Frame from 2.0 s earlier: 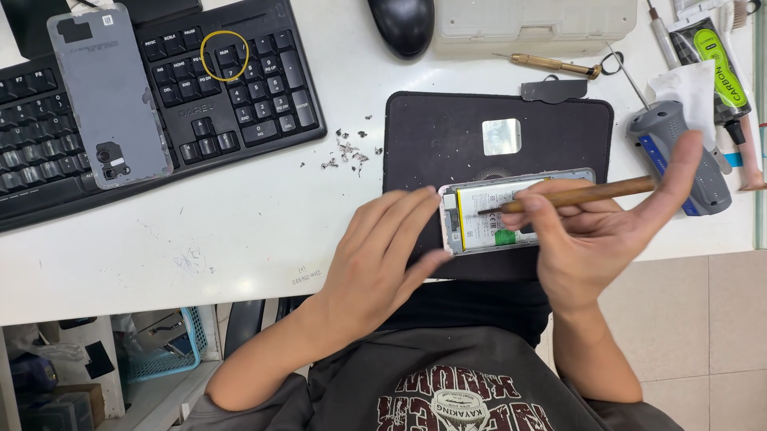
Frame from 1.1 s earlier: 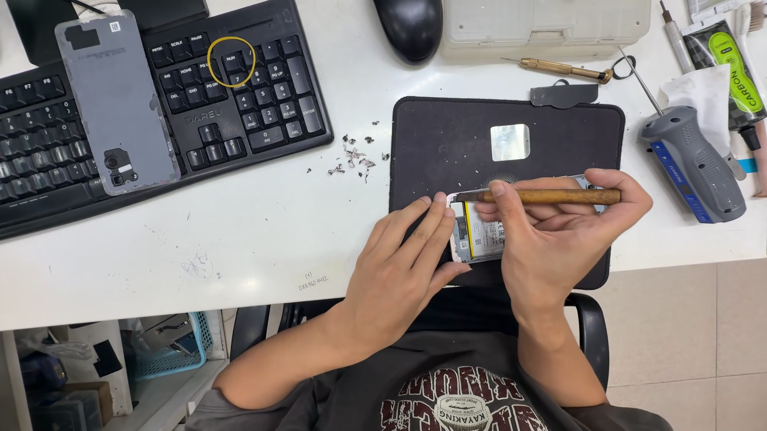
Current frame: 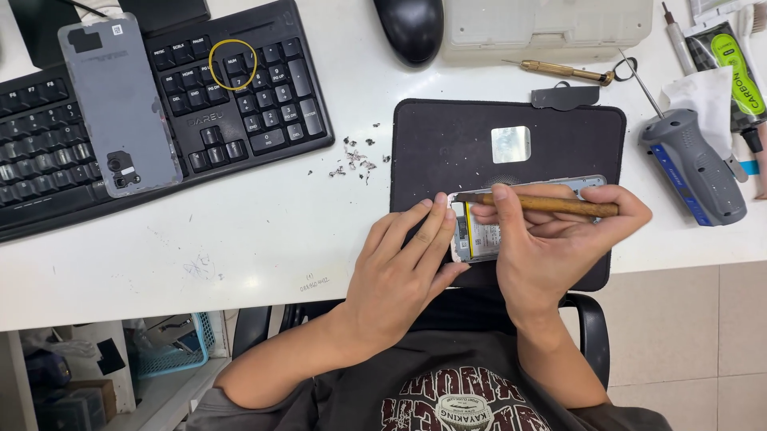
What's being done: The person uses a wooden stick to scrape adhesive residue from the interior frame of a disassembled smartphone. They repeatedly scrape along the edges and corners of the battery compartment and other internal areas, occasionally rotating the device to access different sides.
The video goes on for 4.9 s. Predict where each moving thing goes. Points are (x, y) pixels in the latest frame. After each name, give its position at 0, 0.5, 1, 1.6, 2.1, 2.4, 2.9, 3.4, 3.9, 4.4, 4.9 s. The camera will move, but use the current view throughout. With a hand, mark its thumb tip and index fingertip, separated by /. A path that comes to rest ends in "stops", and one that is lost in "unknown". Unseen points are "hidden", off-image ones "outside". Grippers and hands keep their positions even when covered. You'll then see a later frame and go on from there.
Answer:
wooden-handled scraper stick: (539, 204) (529, 198) (534, 195) (540, 191) (531, 191) (532, 189) (541, 174) (472, 213) (467, 190) (515, 186) (479, 205)
left hand: (459, 268)/(450, 213) (460, 269)/(451, 215) (462, 267)/(454, 211) (461, 266)/(453, 209) (460, 264)/(454, 209) (461, 263)/(451, 211) (462, 266)/(459, 222) (458, 263)/(451, 229) (459, 262)/(450, 231) (466, 264)/(454, 222) (465, 264)/(454, 223)
right hand: (503, 184)/(573, 194) (493, 185)/(558, 187) (498, 181)/(564, 185) (507, 178)/(575, 181) (495, 180)/(562, 179) (497, 179)/(565, 171) (535, 189)/(526, 170) (456, 201)/(464, 188) (450, 194)/(471, 189) (479, 192)/(493, 174) (466, 209)/(464, 191)

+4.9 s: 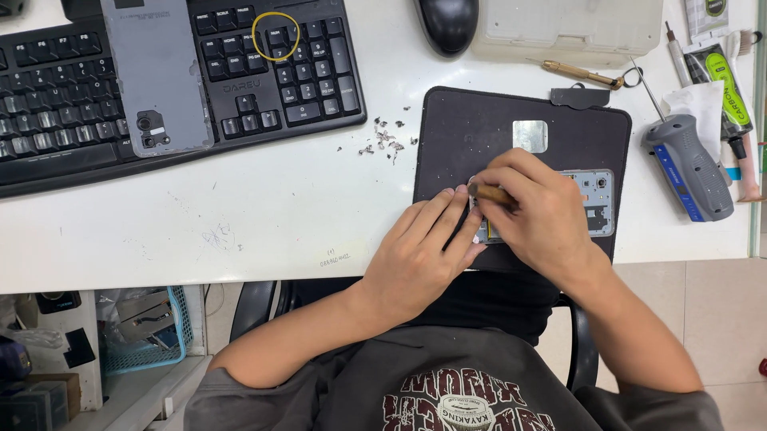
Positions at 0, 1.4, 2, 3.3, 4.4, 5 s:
wooden-handled scraper stick: (493, 194) (500, 180) (504, 207) (473, 204) (495, 194) (477, 211)
left hand: (478, 248)/(471, 209) (480, 250)/(466, 160) (481, 250)/(463, 156) stops
right hand: (479, 198)/(480, 180) (482, 199)/(488, 173) (493, 217)/(492, 196) (488, 212)/(492, 183) (488, 206)/(485, 184) (483, 220)/(488, 198)

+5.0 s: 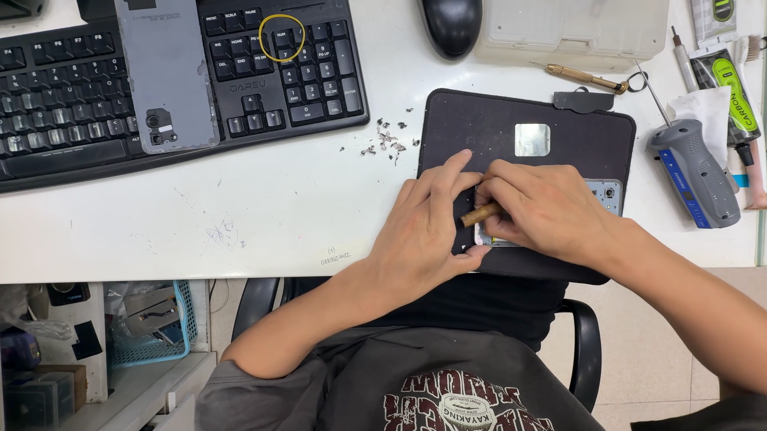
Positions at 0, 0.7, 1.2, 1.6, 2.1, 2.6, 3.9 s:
wooden-handled scraper stick: (482, 213) (503, 208) (500, 227) (492, 245) (498, 224) (509, 283) (607, 190)
left hand: (483, 253)/(466, 154) (484, 252)/(468, 156) (483, 252)/(468, 156) (478, 266)/(470, 158) (483, 255)/(470, 157) (478, 255)/(470, 155) (394, 151)/(384, 133)
right hand: (487, 222)/(493, 200) (486, 235)/(496, 197) (485, 223)/(488, 207) (486, 246)/(496, 221) (491, 238)/(494, 209) (498, 277)/(499, 256) (598, 178)/(567, 201)

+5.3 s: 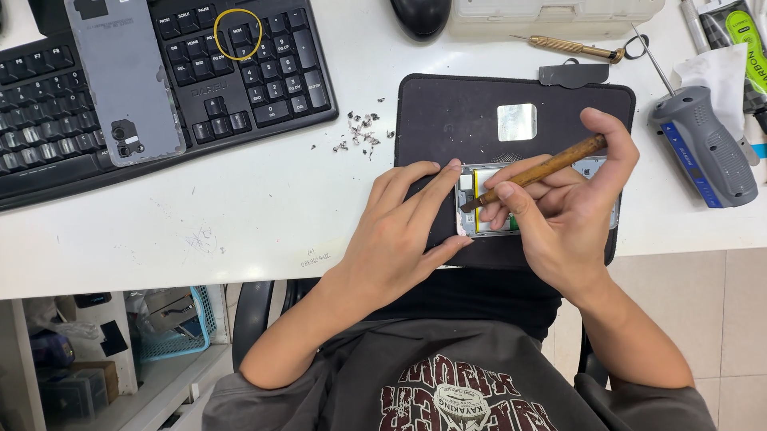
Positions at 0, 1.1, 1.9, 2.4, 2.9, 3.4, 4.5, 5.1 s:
left hand: (465, 245)/(456, 164) (465, 243)/(458, 165) (462, 242)/(457, 163) (460, 243)/(456, 164) (461, 243)/(457, 164) (461, 243)/(457, 164) (460, 233)/(452, 223) (465, 221)/(452, 217)
right hand: (504, 184)/(575, 127) (501, 184)/(564, 129) (491, 186)/(546, 122) (489, 189)/(543, 123) (496, 188)/(553, 122) (495, 185)/(551, 122) (521, 174)/(592, 114) (512, 193)/(547, 119)

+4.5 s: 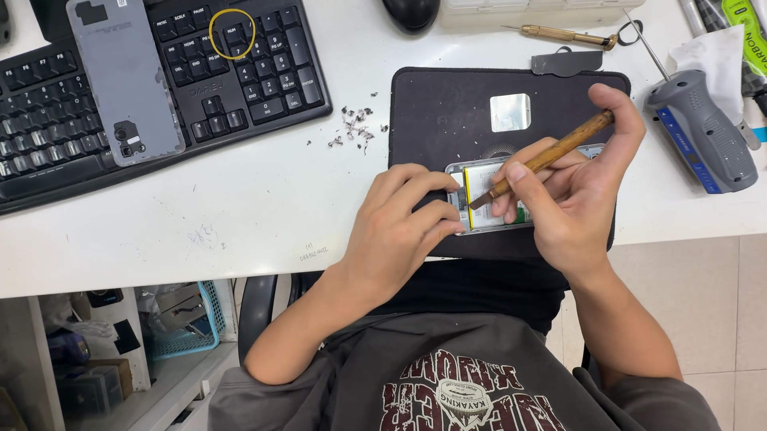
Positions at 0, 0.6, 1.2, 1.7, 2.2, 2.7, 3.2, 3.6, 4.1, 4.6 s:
wooden-handled scraper stick: (543, 159) (535, 172) (464, 202) (463, 207) (476, 206) (515, 238) (598, 209) (602, 213) (648, 224) (553, 222)
left hand: (456, 228)/(448, 218) (461, 216)/(448, 213) (454, 210)/(440, 192) (463, 240)/(456, 176) (464, 228)/(451, 209) (485, 237)/(470, 213) (370, 187)/(369, 175) (340, 138)/(333, 101) (464, 256)/(467, 197) (452, 229)/(461, 197)
right hand: (517, 168)/(586, 106) (508, 187)/(540, 111) (449, 222)/(458, 206) (453, 218)/(459, 204) (469, 216)/(476, 198) (489, 243)/(484, 229) (562, 215)/(538, 206) (567, 213)/(548, 204) (665, 202)/(591, 191) (514, 220)/(618, 160)

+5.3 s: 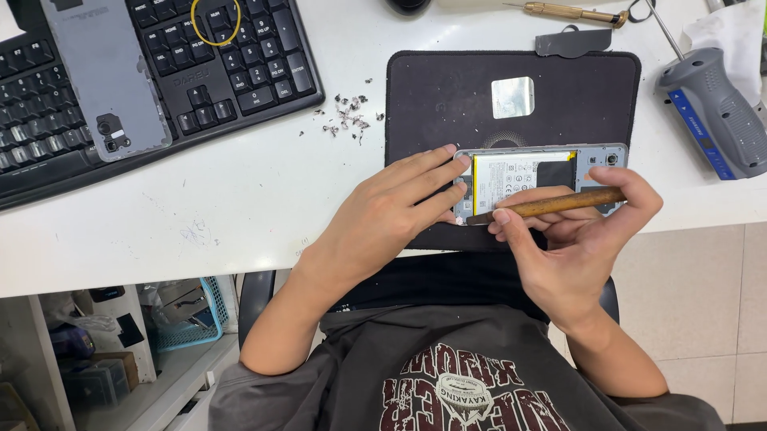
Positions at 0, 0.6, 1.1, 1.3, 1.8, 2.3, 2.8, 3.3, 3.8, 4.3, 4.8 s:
wooden-handled scraper stick: (549, 206) (546, 213) (543, 215) (537, 214) (541, 214) (537, 209) (539, 206) (531, 207) (544, 205) (533, 222) (537, 224)
right hand: (509, 207)/(585, 178) (508, 212)/(589, 189) (498, 215)/(575, 197) (495, 212)/(572, 193) (502, 214)/(577, 192) (500, 207)/(574, 191) (504, 207)/(576, 184) (496, 209)/(567, 184) (509, 204)/(579, 185) (492, 217)/(568, 208) (502, 217)/(577, 207)

